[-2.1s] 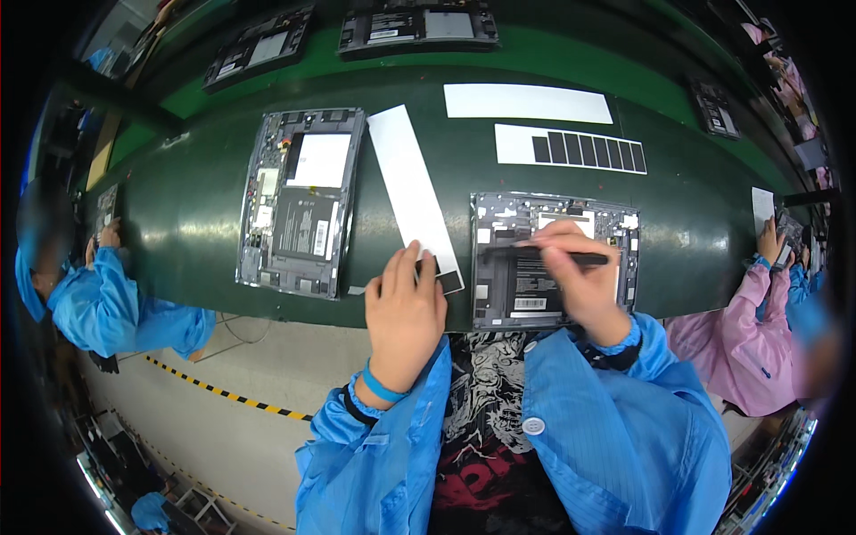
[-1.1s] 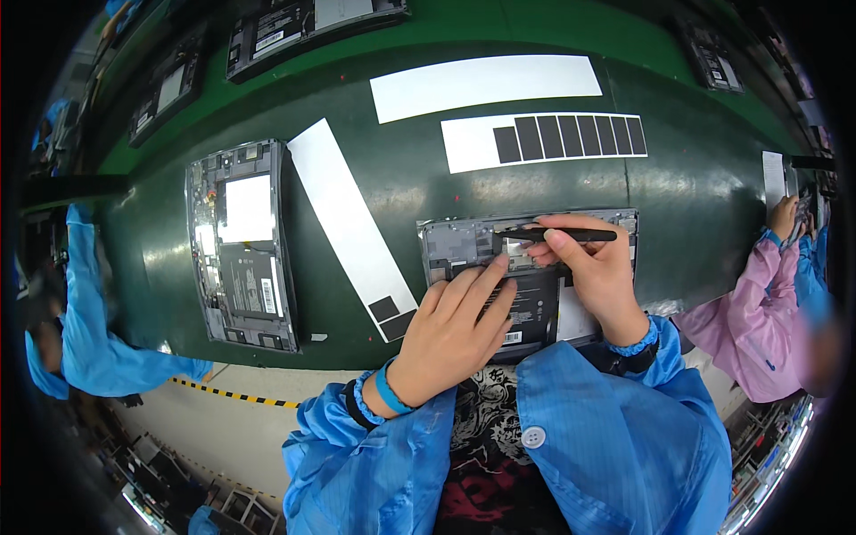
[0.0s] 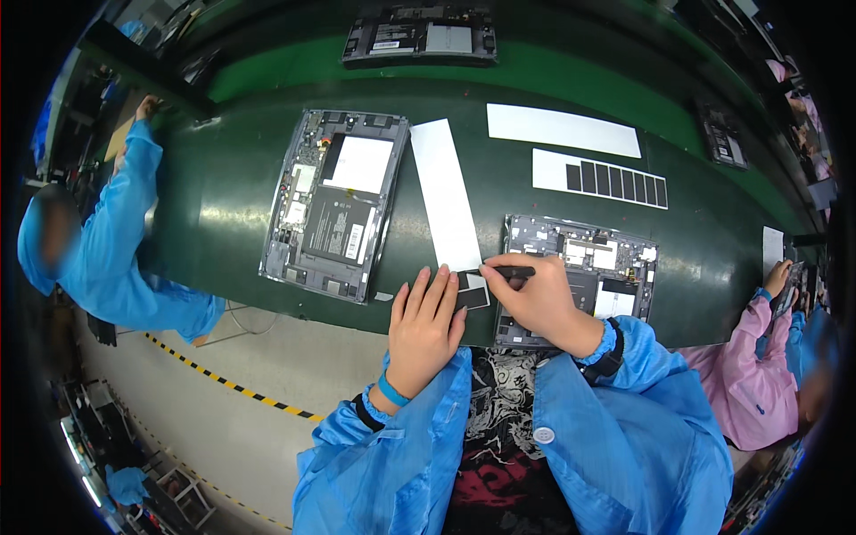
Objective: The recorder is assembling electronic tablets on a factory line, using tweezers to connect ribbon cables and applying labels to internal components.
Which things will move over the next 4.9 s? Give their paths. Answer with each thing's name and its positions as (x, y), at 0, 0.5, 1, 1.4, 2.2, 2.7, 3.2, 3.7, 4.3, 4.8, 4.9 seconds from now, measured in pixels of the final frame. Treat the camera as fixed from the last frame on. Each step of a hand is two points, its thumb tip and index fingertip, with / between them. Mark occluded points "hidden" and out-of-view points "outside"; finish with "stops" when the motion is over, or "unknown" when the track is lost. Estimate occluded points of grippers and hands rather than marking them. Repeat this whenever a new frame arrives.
black tweezers: (508, 272) (533, 279) (673, 257) (661, 270) (661, 267) (651, 271) (651, 271) (651, 271) (658, 258) (664, 246) (665, 244)
open tablet chassis with battery: (578, 284) (578, 284) (578, 284) (578, 284) (578, 284) (578, 284) (593, 111) (530, 35) stops
open tablet chassis with battery: (420, 36) (420, 36) (420, 36) (420, 36) (420, 36) (420, 36) (420, 36) (357, 42) (331, 25) (521, 196) (570, 256)
left hand: (458, 311)/(454, 276) (458, 309)/(454, 275) (604, 335)/(628, 290) (604, 341)/(622, 311) (605, 337)/(627, 297) (519, 310)/(521, 260) (458, 229)/(447, 149) (309, 49)/(293, 62) (250, 33)/(254, 36) (399, 286)/(345, 211) (483, 313)/(450, 246)
right hand: (486, 270)/(490, 264) (505, 281)/(500, 268) (662, 249)/(659, 239) (647, 267)/(645, 256) (646, 262)/(643, 257) (661, 283)/(663, 265) (655, 127)/(661, 105) (632, 137)/(635, 119) (644, 221)/(651, 197) (675, 243)/(657, 212) (659, 256)/(656, 222)

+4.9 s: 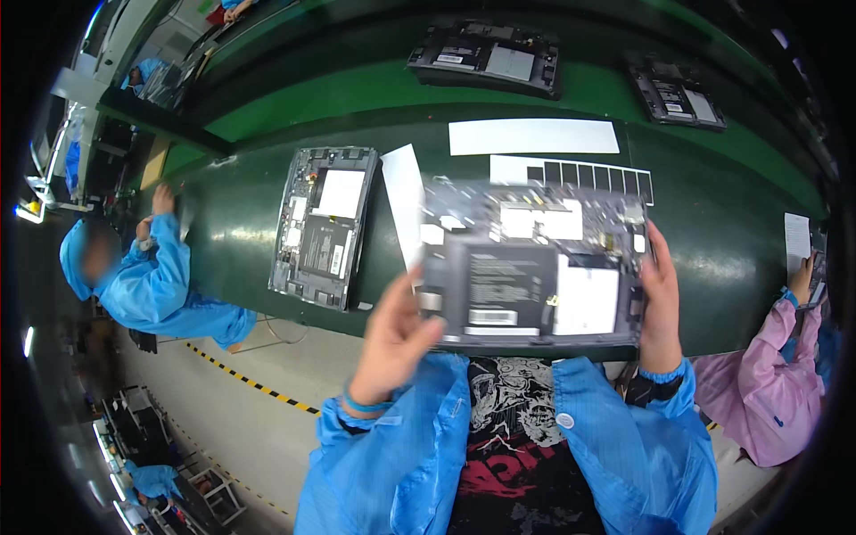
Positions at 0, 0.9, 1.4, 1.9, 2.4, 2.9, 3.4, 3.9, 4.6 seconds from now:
black tweezers: (647, 247) (593, 165) (590, 168) (590, 169) (629, 217) (619, 225) (609, 228) (621, 228) (608, 229)
left hand: (434, 322)/(410, 263) (554, 224)/(537, 184) unknown
right hand: (638, 262)/(639, 224) (573, 164)/(572, 169) (572, 165)/(570, 167) (574, 164)/(570, 161) (618, 210)/(610, 208) (602, 221)/(597, 218) (595, 226)/(592, 222) (603, 224)/(597, 220) (594, 228)/(589, 222)

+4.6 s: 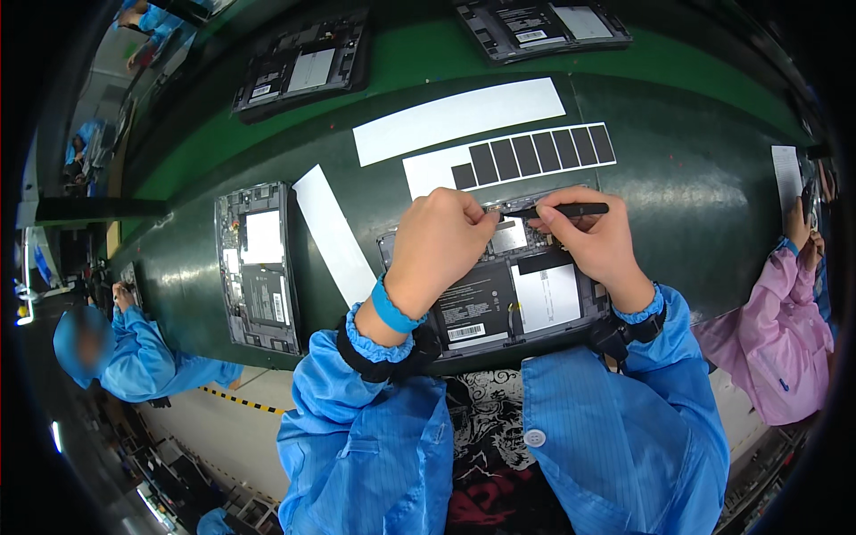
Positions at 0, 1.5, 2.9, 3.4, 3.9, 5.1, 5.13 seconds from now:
black tweezers: (562, 210) (402, 295) (509, 233) (515, 225) (510, 229) (396, 292) (397, 292)
white sticker backing strip: (338, 243) (335, 252) (335, 260) stops
left hand: (492, 215)/(473, 224) (381, 317)/(349, 284) (459, 328)/(456, 294) (461, 322)/(463, 289) (483, 308)/(471, 255) (388, 314)/(354, 281) (388, 313)/(353, 281)
right hand: (542, 212)/(537, 205) (390, 304)/(390, 288) (494, 232)/(487, 221) (496, 226)/(489, 218) (493, 231)/(487, 216) (379, 301)/(384, 290) (380, 301)/(384, 290)

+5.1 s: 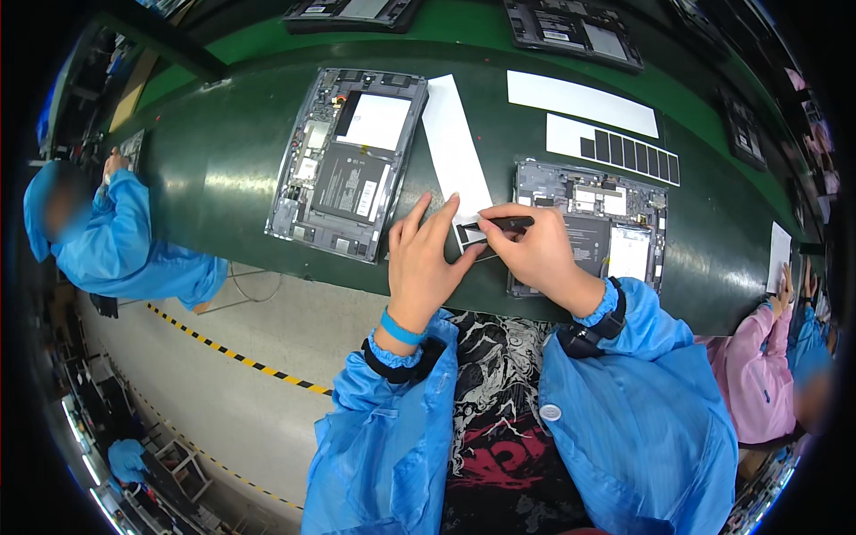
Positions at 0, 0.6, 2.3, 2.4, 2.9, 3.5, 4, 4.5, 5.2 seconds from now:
black tweezers: (503, 222) (676, 203) hidden (664, 226) hidden hidden hidden hidden (632, 145)
open tablet chassis with battery: (588, 234) (588, 234) (588, 234) (588, 234) (710, 142) (669, 83) outside stops
open tablet chassis with battery: (572, 29) (572, 29) (572, 29) (572, 29) (572, 29) outside (559, 147) (599, 230) (606, 231)
left hand: (471, 247)/(457, 200) (604, 254)/(614, 221) (613, 249)/(616, 187) (535, 234)/(510, 195) (527, 35)/(491, 17) outside (470, 185)/(456, 145) (540, 248)/(491, 248) (594, 200)/(577, 147)
right hand: (485, 225)/(487, 218) (666, 192)/(657, 188) (685, 220)/(678, 204) (661, 251)/(663, 231) (735, 202)/(741, 183) (701, 101)/(708, 96) (677, 84)/(646, 67) (663, 213)/(671, 190) (623, 139)/(621, 136)

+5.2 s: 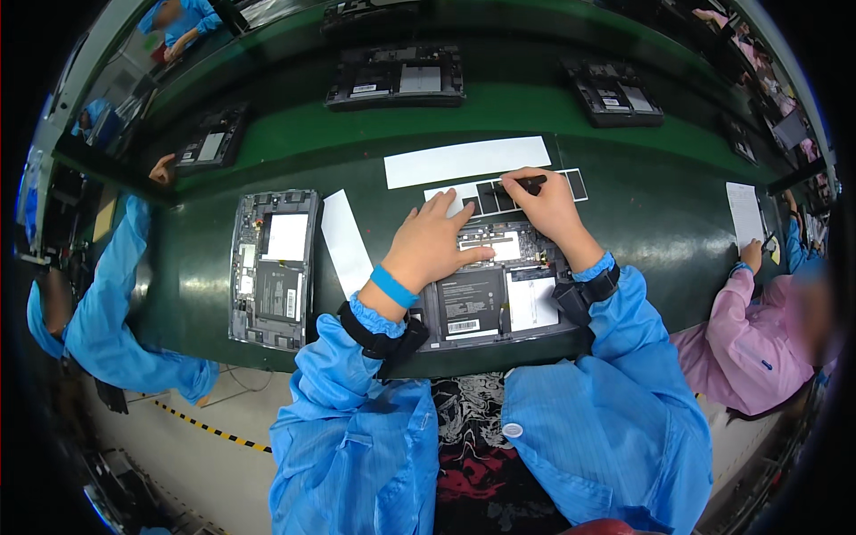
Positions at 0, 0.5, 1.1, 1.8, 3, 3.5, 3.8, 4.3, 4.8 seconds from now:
black tweezers: (522, 183) (514, 190) (551, 186) (556, 225) (547, 235) (567, 224) (582, 221) (427, 307) (423, 299)
open tablet chassis with battery: (498, 284) (498, 284) (498, 284) (498, 284) (498, 284) (498, 284) (485, 287) (476, 282) (476, 282)
white sticker backing strip: (350, 257) (350, 257) (350, 257) (350, 257) (350, 257) (350, 257) (350, 257) (350, 257) (331, 269)
left hand: (489, 253)/(467, 206) (488, 259)/(468, 212) (484, 248)/(471, 209) (492, 240)/(479, 245) (497, 235)/(483, 249) (498, 232)/(472, 248) (462, 270)/(443, 284) (381, 341)/(367, 319) (382, 321)/(369, 301)
right hand: (506, 183)/(508, 179) (499, 189)/(499, 186) (532, 182)/(528, 182) (541, 223)/(537, 221) (531, 231)/(528, 228) (548, 218)/(544, 214) (580, 217)/(567, 212) (412, 314)/(411, 305) (412, 306)/(408, 296)

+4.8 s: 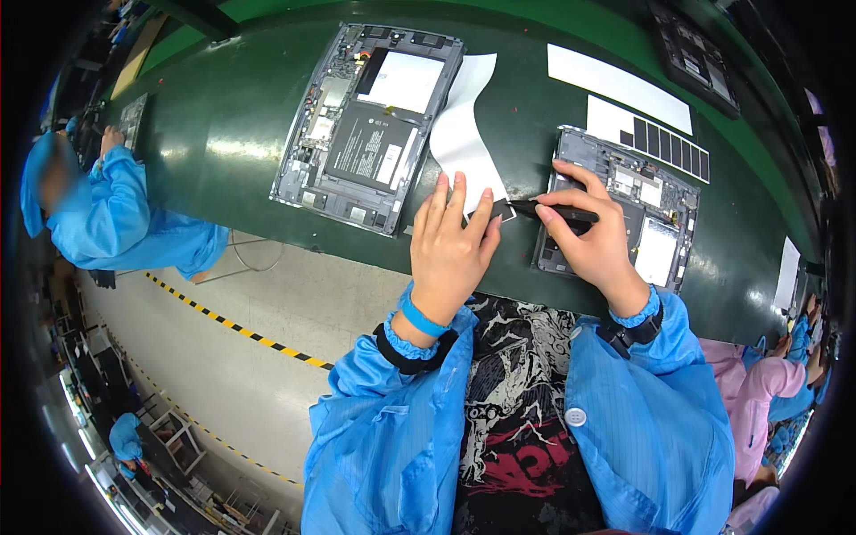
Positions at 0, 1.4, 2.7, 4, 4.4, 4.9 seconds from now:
black tweezers: (555, 210) (574, 236) (648, 192) (576, 233) (540, 236) (541, 235)
white sticker backing strip: (457, 136) (464, 138) (477, 148) (466, 151) stops
left hand: (489, 219)/(485, 191) (483, 215)/(485, 199) (577, 235)/(591, 205) (485, 249)/(481, 219) (491, 237)/(485, 203) (478, 232)/(486, 204)
right hand: (544, 214)/(543, 200) (559, 240)/(552, 227) (643, 186)/(635, 175) (561, 230)/(562, 218) (528, 239)/(531, 226) (528, 237)/(524, 225)

